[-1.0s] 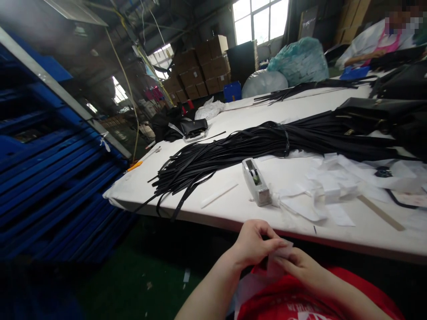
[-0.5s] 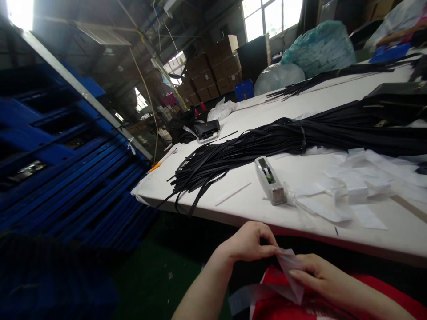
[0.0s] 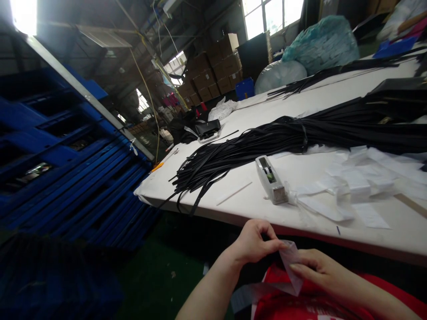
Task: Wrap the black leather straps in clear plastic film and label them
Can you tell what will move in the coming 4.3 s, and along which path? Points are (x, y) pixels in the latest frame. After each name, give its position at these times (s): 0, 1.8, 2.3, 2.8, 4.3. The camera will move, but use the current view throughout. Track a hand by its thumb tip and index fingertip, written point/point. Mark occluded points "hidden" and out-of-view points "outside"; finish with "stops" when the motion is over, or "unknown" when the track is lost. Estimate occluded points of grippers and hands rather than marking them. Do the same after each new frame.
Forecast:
clear plastic film sleeve: (288, 276) hidden hidden hidden (232, 200)
black leather strap: hidden hidden hidden (255, 199) (354, 182)
left hand: (290, 246)/(276, 246) (250, 199)/(253, 200) unknown
right hand: (289, 267)/(292, 281) (233, 158)/(234, 161) (234, 160)/(234, 162) (259, 182)/(247, 181) (347, 198)/(342, 207)

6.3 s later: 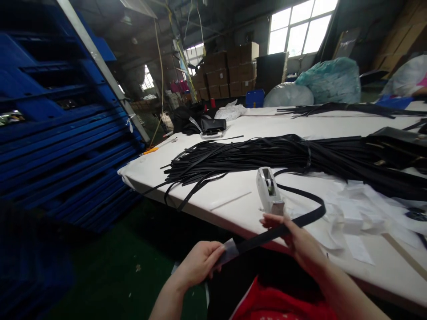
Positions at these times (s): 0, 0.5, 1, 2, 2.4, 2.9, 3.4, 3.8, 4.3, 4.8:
clear plastic film sleeve: (228, 252) (249, 274) (265, 259) (267, 222) (210, 187) (294, 187) (395, 206) (372, 213) (365, 239) (306, 262)
black leather strap: (304, 219) (320, 234) (311, 225) (289, 207) (308, 156) (409, 133) outside (385, 211) (367, 240) (306, 262)
left hand: (230, 246)/(225, 264) (247, 263)/(244, 284) (261, 250)/(262, 272) (259, 218)/(264, 230) (205, 192)/(210, 194) (292, 179)/(292, 193) outside/(401, 186) (419, 140)/(388, 169) outside/(394, 168) (299, 222)/(311, 225)
right hand: (283, 216)/(264, 218) (308, 222)/(281, 217) (306, 210)/(288, 204) (287, 192)/(271, 182) (337, 128)/(298, 135) outside/(382, 108) unknown

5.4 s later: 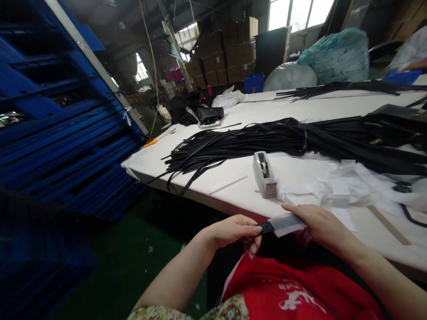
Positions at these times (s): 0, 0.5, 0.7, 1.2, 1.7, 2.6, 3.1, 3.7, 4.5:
clear plastic film sleeve: (287, 225) (283, 218) (261, 224) (287, 211) (264, 223) (261, 218) (273, 218) (257, 201) (253, 200)
black leather strap: (280, 226) (281, 218) (261, 224) (287, 211) (264, 223) (261, 218) (273, 218) (257, 201) (253, 200)
left hand: (263, 227)/(261, 247) (272, 219)/(278, 232) (261, 190)/(269, 192) (278, 218)/(278, 235) (260, 202)/(264, 194) (262, 198)/(264, 203) (272, 201)/(275, 230) (264, 200)/(260, 200) (241, 178)/(255, 196)
right hand: (305, 219)/(282, 208) (282, 223)/(270, 216) (262, 242)/(252, 249) (286, 212)/(282, 206) (262, 257)/(250, 264) (265, 247)/(256, 253) (276, 223)/(272, 206) (268, 236)/(262, 240) (268, 227)/(264, 219)

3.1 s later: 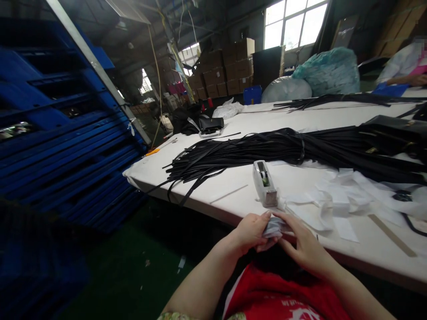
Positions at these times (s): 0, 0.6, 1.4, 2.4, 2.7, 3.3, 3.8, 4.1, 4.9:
clear plastic film sleeve: (274, 228) (258, 211) (254, 209) (266, 239) (257, 231) (279, 250) (279, 245) (288, 259) (298, 292)
black leather strap: (274, 228) (258, 211) (254, 209) (266, 239) (257, 231) (279, 250) (279, 245) (288, 259) (298, 292)
paper label strip: (392, 235) (392, 235) (392, 235) (392, 235) (392, 235) (392, 235) (392, 235) (392, 235) (381, 224)
left hand: (272, 210)/(276, 240) (264, 209)/(260, 210) (241, 187)/(256, 205) (269, 230)/(252, 250) (257, 210)/(258, 236) (270, 224)/(274, 226) (276, 225)/(278, 226) (279, 237)/(285, 241) (300, 261)/(307, 283)
right hand: (277, 233)/(273, 216) (269, 247)/(264, 251) (269, 237)/(265, 229) (279, 249)/(278, 252) (275, 234)/(271, 222) (281, 248)/(278, 244) (278, 252)/(273, 241) (287, 257)/(279, 254) (391, 236)/(392, 238)

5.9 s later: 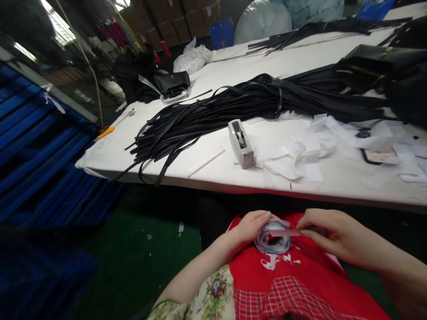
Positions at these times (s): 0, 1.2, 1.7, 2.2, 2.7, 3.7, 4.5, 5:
clear plastic film sleeve: (274, 237) (274, 243) (274, 242) (268, 241) (270, 243) (267, 239) (261, 238) (267, 242)
black leather strap: (274, 237) (274, 243) (274, 242) (268, 241) (270, 243) (267, 239) (261, 238) (267, 240)
paper label strip: (283, 233) (277, 230) (275, 230) (265, 228) (269, 236) (263, 235) (259, 232) (261, 240)
left hand: (274, 213)/(280, 224) (280, 231)/(279, 232) (276, 232)/(277, 234) (268, 229)/(267, 230) (274, 237)/(270, 229) (271, 234)/(267, 226) (267, 230)/(268, 236) (269, 248)/(273, 249)
right hand: (302, 232)/(298, 235) (271, 213)/(280, 222) (268, 219)/(270, 225) (270, 217)/(272, 226) (274, 224)/(275, 233) (276, 243)/(268, 233) (266, 237)/(259, 229) (268, 243)/(273, 242)

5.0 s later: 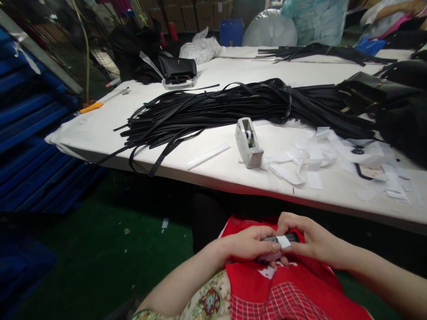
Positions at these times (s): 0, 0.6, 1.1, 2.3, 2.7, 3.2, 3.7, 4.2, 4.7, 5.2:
clear plastic film sleeve: (279, 244) (281, 240) (290, 210) (233, 201) (245, 201) (253, 209) (248, 214) (250, 214) (250, 209) (251, 208)
black leather strap: (279, 243) (281, 240) (290, 210) (233, 201) (245, 201) (253, 209) (248, 214) (250, 214) (250, 209) (251, 208)
paper label strip: (284, 242) (287, 231) (295, 201) (233, 203) (246, 203) (253, 210) (249, 215) (251, 216) (252, 210) (252, 211)
piece of clear tape: hidden hidden hidden hidden hidden (263, 166) (259, 165) (259, 163) (255, 189) (255, 214)
left hand: (287, 250)/(283, 252) (293, 238)/(289, 236) (300, 204)/(294, 203) (233, 204)/(233, 204) (252, 205)/(247, 204) (259, 213)/(252, 210) (255, 220)/(248, 215) (255, 221)/(249, 215) (252, 216)/(252, 212) (251, 216)/(251, 211)
right hand: (279, 245)/(283, 244) (293, 233)/(283, 233) (305, 204)/(292, 193) (258, 162)/(258, 169) (262, 164)/(261, 169) (264, 169)/(262, 176) (257, 171)/(257, 176) (260, 164)/(256, 166) (256, 191)/(253, 194) (256, 215)/(256, 222)

